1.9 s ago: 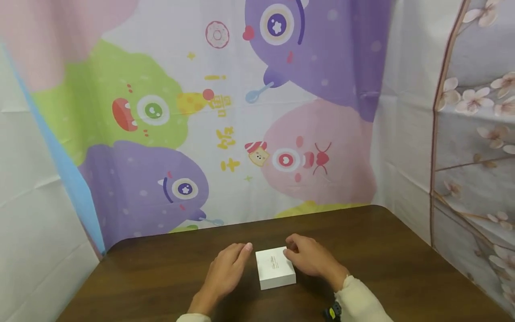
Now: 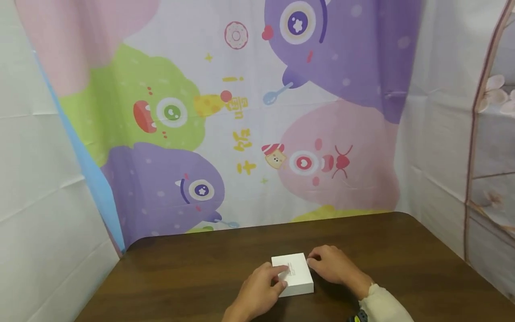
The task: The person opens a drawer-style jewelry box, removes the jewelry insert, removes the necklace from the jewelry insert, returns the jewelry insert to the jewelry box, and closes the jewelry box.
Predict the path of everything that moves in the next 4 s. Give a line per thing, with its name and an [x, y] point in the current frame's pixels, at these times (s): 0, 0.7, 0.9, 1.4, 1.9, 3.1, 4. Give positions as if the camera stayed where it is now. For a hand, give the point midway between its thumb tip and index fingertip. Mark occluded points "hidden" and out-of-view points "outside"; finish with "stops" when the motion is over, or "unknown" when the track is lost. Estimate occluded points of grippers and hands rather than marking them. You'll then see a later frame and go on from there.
right hand: [302, 256] [302, 256] [302, 259] [305, 261] [305, 265] [310, 261] [314, 261]

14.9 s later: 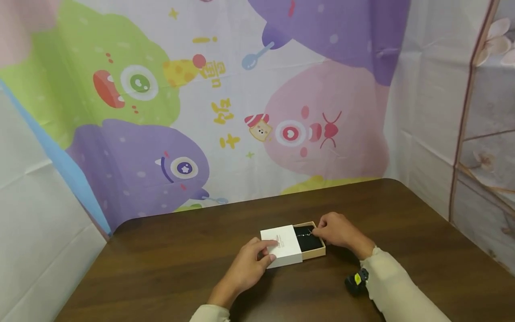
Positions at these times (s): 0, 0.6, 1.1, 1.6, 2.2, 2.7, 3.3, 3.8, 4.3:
right hand: [312, 230] [314, 227] [315, 226] [317, 224] [318, 223] [319, 223] [319, 219] [319, 221] [319, 226]

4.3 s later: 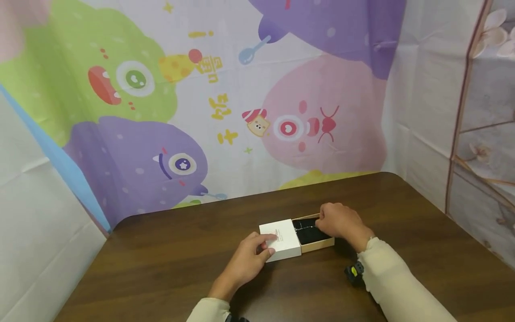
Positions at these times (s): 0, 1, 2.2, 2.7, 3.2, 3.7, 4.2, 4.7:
black jewelry insert with necklace: [312, 231] [312, 231] [312, 230] [312, 228] [312, 227] [311, 223] [310, 217] [306, 209]
right hand: [317, 221] [314, 230] [315, 229] [314, 227] [314, 225] [314, 217] [311, 212] [307, 205]

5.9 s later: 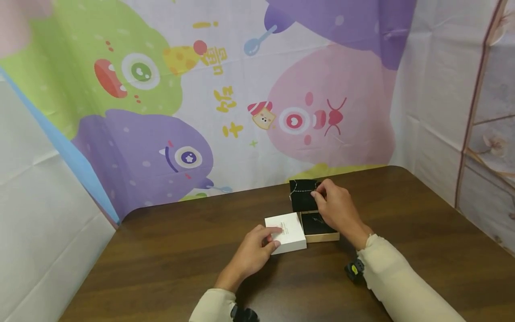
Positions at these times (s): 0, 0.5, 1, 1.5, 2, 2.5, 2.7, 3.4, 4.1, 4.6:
black jewelry insert with necklace: [306, 195] [303, 195] [303, 194] [304, 194] [302, 194] [301, 194] [302, 193] [299, 193] [294, 194] [293, 195]

